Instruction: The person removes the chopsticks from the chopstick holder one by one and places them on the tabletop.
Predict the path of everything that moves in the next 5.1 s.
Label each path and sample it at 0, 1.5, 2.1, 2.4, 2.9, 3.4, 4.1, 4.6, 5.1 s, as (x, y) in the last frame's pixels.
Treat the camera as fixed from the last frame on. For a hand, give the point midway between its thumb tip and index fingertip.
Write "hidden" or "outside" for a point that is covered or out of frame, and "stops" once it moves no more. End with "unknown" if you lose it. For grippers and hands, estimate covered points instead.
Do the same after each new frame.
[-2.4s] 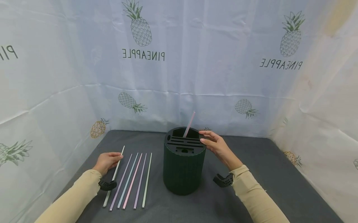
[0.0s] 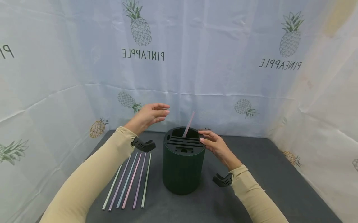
light blue chopstick: (186, 131) (185, 131) (173, 110) (148, 97) (113, 127) (106, 161) (107, 178) (109, 181) (109, 183)
left hand: (168, 110) (189, 120) (167, 88) (136, 73) (104, 104) (105, 138) (113, 157) (115, 162) (116, 165)

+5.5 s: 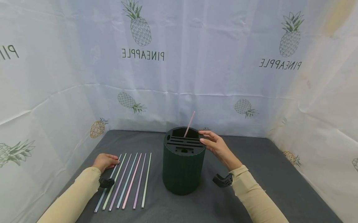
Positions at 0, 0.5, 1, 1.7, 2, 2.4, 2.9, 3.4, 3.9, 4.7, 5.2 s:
light blue chopstick: (109, 183) (108, 190) stops
pink chopstick: (188, 128) (188, 128) (188, 128) (188, 129) (188, 129) (183, 127) (152, 94) (106, 120) (101, 160) (103, 178) (103, 180)
left hand: (116, 164) (134, 128) (180, 109) (192, 123) (192, 126) (185, 109) (145, 72) (101, 99) (101, 140) (110, 161) (110, 164)

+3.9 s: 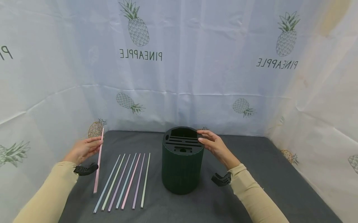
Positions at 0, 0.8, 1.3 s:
pink chopstick: (99, 161) (102, 179) (102, 181)
left hand: (99, 141) (108, 161) (108, 165)

